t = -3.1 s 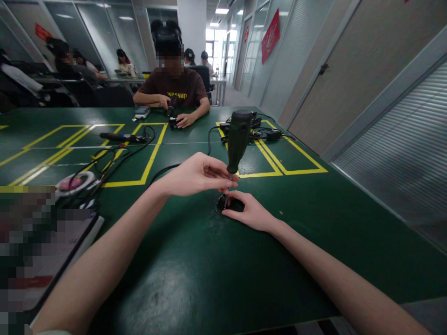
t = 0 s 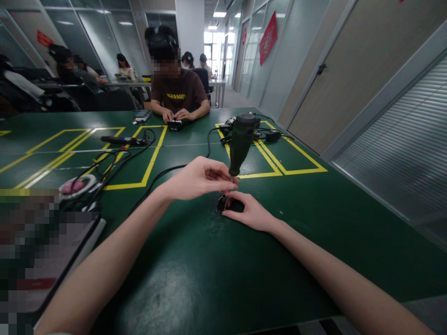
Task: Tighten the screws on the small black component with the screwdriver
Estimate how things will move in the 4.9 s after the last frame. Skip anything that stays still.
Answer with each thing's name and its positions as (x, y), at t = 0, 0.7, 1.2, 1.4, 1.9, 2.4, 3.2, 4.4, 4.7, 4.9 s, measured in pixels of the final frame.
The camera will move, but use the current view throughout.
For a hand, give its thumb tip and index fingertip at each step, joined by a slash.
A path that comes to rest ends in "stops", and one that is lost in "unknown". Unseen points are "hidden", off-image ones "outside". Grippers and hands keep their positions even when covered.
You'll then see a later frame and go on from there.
left hand: (237, 191)/(230, 190) (238, 192)/(229, 187) (236, 193)/(235, 187) (235, 191)/(232, 189) (237, 191)/(230, 186) (238, 192)/(228, 186) (238, 192)/(232, 179) (239, 190)/(232, 174) (239, 189)/(238, 169) (240, 188)/(238, 168)

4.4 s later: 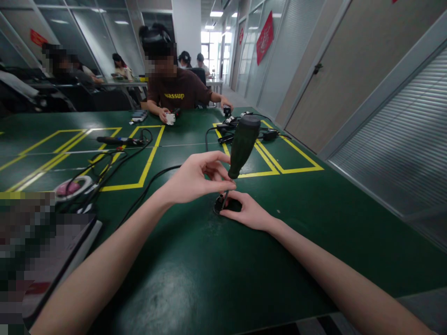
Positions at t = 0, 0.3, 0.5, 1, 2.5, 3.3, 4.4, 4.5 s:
left hand: (236, 190)/(229, 174) (236, 189)/(235, 169) (237, 187)/(235, 167) (235, 183)/(238, 171) (238, 186)/(227, 169) (237, 186)/(227, 173) (240, 186)/(228, 167) (239, 186)/(229, 168)

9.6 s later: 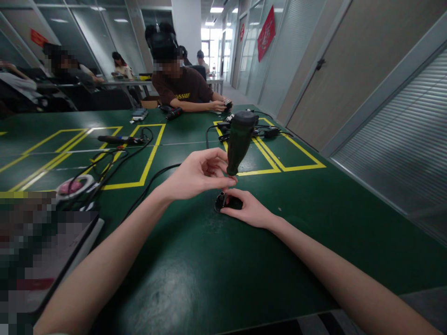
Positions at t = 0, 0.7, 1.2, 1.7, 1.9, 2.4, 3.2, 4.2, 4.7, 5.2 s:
left hand: (238, 188)/(230, 171) (239, 190)/(230, 185) (239, 187)/(228, 183) (240, 185)/(236, 168) (239, 182)/(233, 169) (239, 183)/(231, 166) (237, 185)/(231, 171) (239, 185)/(232, 164) (235, 187)/(235, 175) (241, 187)/(227, 170)

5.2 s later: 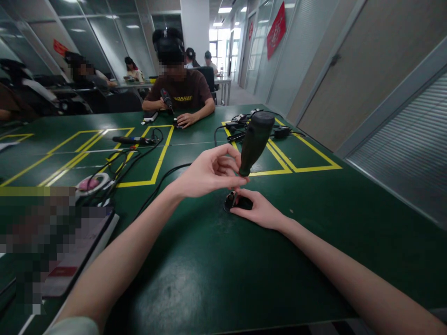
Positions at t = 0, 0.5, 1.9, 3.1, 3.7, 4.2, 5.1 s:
green and black screwdriver: (247, 163) (245, 161) (244, 159) (313, 166) (293, 174) stops
small black component: (239, 202) (238, 202) (229, 203) stops
left hand: (253, 186)/(238, 169) (250, 185)/(244, 171) (250, 185)/(236, 178) (241, 221)/(238, 207) (228, 214)/(246, 203) (227, 213)/(245, 206) (233, 218)/(241, 210)
right hand: (229, 209)/(229, 203) (229, 209)/(228, 203) (229, 144)/(244, 142) (301, 152)/(303, 166) (289, 158)/(293, 172) (288, 158)/(292, 172) (291, 157)/(294, 171)

